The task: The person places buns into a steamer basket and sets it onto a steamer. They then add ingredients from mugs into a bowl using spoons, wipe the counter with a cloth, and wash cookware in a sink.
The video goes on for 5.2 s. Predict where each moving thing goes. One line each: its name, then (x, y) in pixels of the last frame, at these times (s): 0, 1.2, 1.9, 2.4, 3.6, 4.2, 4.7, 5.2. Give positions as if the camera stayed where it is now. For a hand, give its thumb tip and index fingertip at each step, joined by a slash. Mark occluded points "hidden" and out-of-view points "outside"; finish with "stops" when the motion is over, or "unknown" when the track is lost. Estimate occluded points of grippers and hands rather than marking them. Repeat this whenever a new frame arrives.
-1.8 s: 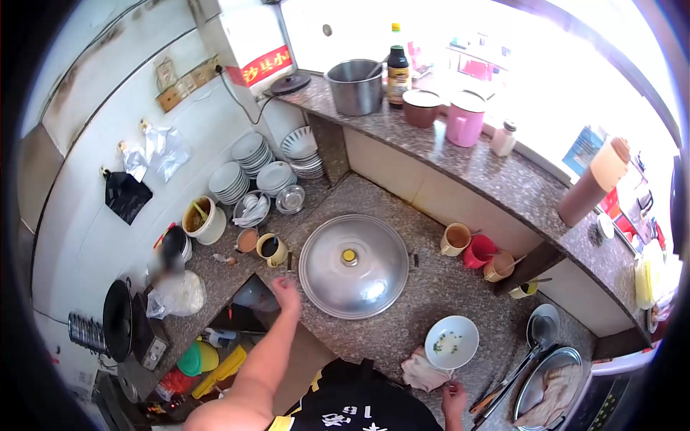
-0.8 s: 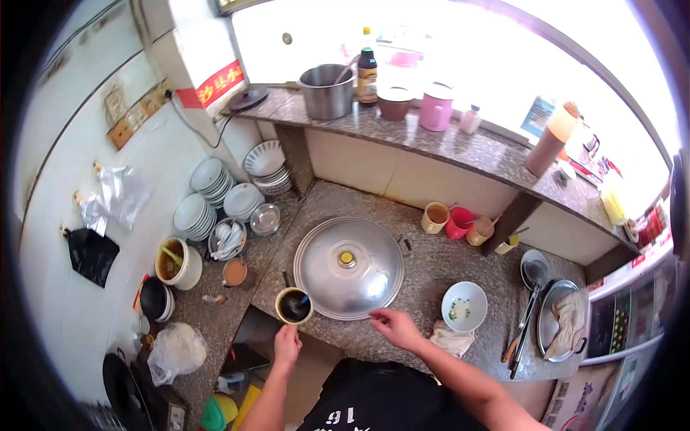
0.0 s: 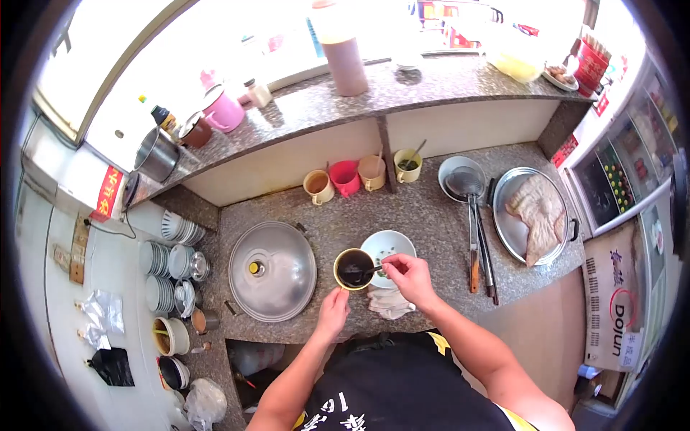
yellow mug of dark sauce: (354, 269) (323, 294) (219, 346) (218, 318) (218, 312) stops
small metal sauce spoon: (367, 270) (326, 296) (230, 340) hidden hidden hidden hidden hidden
left hand: (346, 290)/(350, 299) (319, 313)/(323, 322) (231, 358)/(237, 364) (224, 329)/(228, 334) (280, 360)/(280, 357) (297, 351)/(297, 350) (318, 325)/(318, 324) (334, 310)/(333, 308)
right hand: (385, 266)/(384, 263) (340, 297)/(335, 289) outside (163, 430)/(166, 426) outside (289, 370)/(289, 361) (429, 318)/(430, 315) (450, 290)/(452, 285)

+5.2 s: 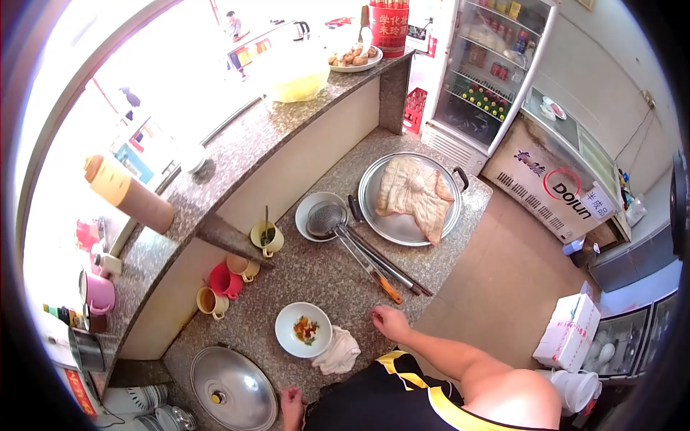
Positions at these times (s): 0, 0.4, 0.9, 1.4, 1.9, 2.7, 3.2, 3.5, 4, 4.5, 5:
mesh skimmer with wooden handle: (354, 248) (354, 248) (353, 249) (350, 243) (423, 192) (455, 195) (443, 204) (436, 210) (423, 221) (352, 254) (352, 249)
steel stockpot lid: (410, 199) (410, 199) (410, 199) (410, 199) (410, 199) (356, 229) (318, 306) (312, 320) (307, 333) (309, 319) (398, 202)
stained beige cloth: (415, 195) (415, 195) (415, 195) (415, 195) (415, 195) (366, 224) (324, 311) (316, 326) (312, 341) (312, 332) (403, 201)
left hand: (299, 392)/(298, 390) (307, 393)/(305, 392) (317, 387)/(316, 385) (331, 385)/(326, 380) (410, 224)/(406, 208) (378, 219)/(374, 206) (327, 312)/(318, 299) (316, 328)/(307, 316) (305, 343)/(295, 332) (308, 331)/(294, 315) (408, 189)/(407, 178)
right hand: (375, 319)/(374, 313) (369, 314)/(366, 308) (380, 298)/(380, 282) (383, 284)/(383, 271) (452, 250)/(452, 238) (482, 235)/(482, 222) (443, 213)/(437, 208) (454, 231)/(450, 228) (450, 262)/(448, 240) (395, 284)/(387, 267) (480, 247)/(480, 246)

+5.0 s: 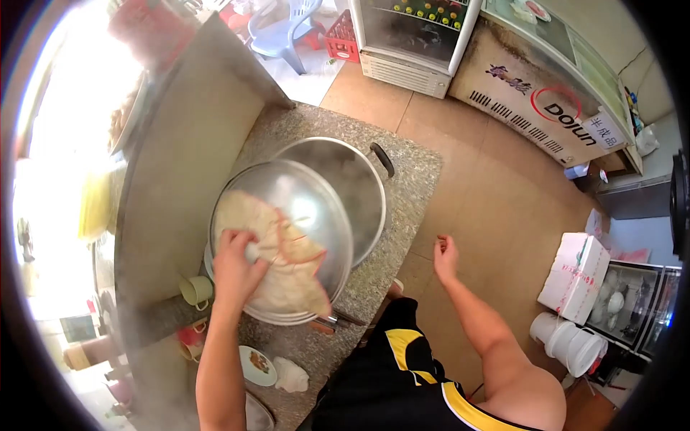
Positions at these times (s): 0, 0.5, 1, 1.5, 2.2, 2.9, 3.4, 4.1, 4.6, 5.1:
steel stockpot lid: (280, 242) (319, 205) (315, 207) (315, 207) (315, 207) hidden hidden hidden hidden hidden
stained beige cloth: (274, 256) (314, 209) (314, 210) (314, 210) (314, 210) hidden hidden hidden hidden hidden
left hand: (259, 261)/(253, 243) (308, 213)/(308, 196) (308, 246)/(294, 223) (305, 351)/(299, 342) (422, 429)/(423, 426) outside (514, 367)/(512, 364) (542, 408)/(541, 406) unknown
right hand: (432, 244)/(434, 240) (374, 253)/(380, 251) (383, 263)/(388, 261) (380, 280)/(384, 272) (367, 371)/(363, 362) (318, 419)/(308, 418) outside outside unknown

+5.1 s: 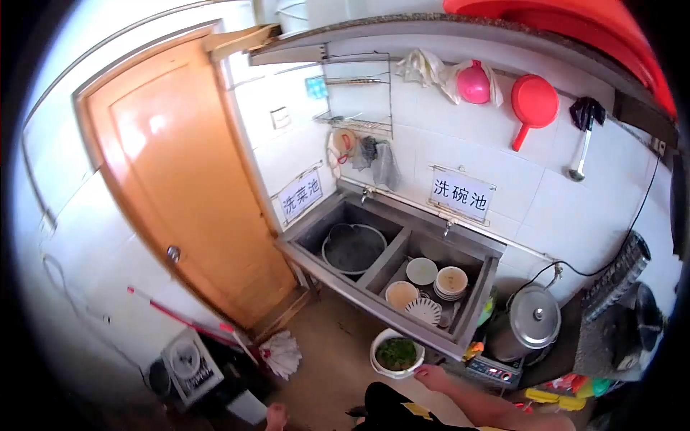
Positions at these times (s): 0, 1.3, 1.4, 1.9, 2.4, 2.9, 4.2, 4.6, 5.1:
small grey dishcloth: (358, 155) (358, 146) (353, 141) (353, 190) (358, 252) (362, 240) (358, 246) (357, 250) (360, 234)
small metal steamer basket: hidden (340, 198) (340, 198) (351, 205) (373, 229) (373, 221) (369, 227) stops
left hand: (280, 404)/(286, 404) (334, 255)/(335, 257) (331, 253)/(331, 255) (333, 252)/(333, 254) (350, 255)/(348, 259) (352, 237)/(350, 239) (353, 235)/(352, 237) (354, 238)/(352, 241) (354, 239)/(352, 242)
right hand: (414, 378)/(414, 374) (354, 157)/(358, 156) (350, 152)/(353, 151) (352, 203)/(356, 203) (350, 262)/(353, 258) (354, 249)/(359, 247) (353, 250)/(353, 253) (353, 255)/(354, 257) (356, 244)/(357, 243)

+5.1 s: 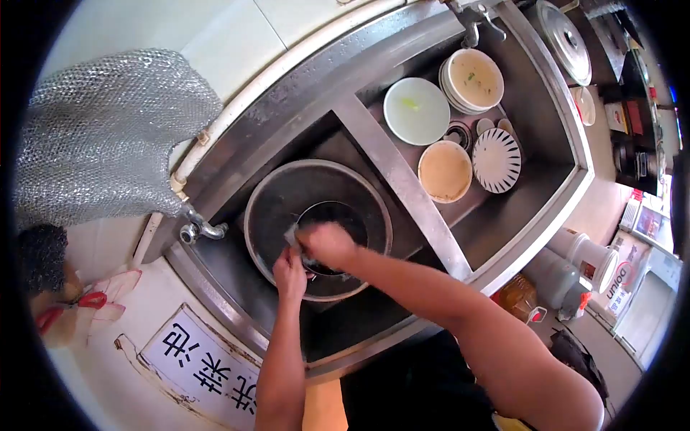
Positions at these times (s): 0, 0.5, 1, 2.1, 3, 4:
small grey dishcloth: (296, 237) (305, 231) (314, 210) (304, 223) (369, 244) (300, 285)
small metal steamer basket: (332, 237) (340, 242) (343, 241) (325, 240) (309, 217) (307, 253)
left hand: (295, 244)/(296, 243) (294, 242)/(301, 241) (290, 240)/(288, 239) (292, 247)/(296, 247) (294, 258)/(304, 234) (282, 296)/(279, 264)
right hand: (314, 244)/(310, 240) (312, 258)/(303, 245) (319, 230)/(313, 219) (316, 232)/(311, 225) (370, 251)/(369, 232) (314, 286)/(302, 274)

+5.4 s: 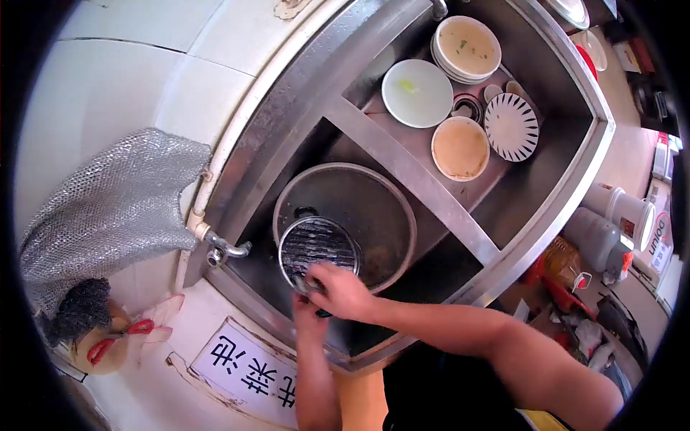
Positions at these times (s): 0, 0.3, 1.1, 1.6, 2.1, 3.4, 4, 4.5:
small grey dishcloth: (307, 283) (300, 270) (356, 220) (303, 246) (318, 238) (367, 217) (343, 260) (358, 232)
small metal steamer basket: (319, 253) (329, 248) (318, 275) (322, 269) (343, 277) (343, 258) (337, 264) (345, 261)
left hand: (324, 301)/(307, 274) (326, 301)/(311, 272) (321, 315)/(314, 289) (328, 305)/(321, 288) (335, 318)/(330, 311) (352, 276)/(316, 251) (350, 268)/(304, 243) (349, 278)/(324, 258)
right hand: (316, 281)/(316, 270) (313, 266)/(310, 254) (356, 220)/(354, 208) (322, 267)/(311, 262) (336, 229)/(331, 220) (365, 215)/(363, 208) (352, 256)/(345, 252) (362, 241)/(355, 236)

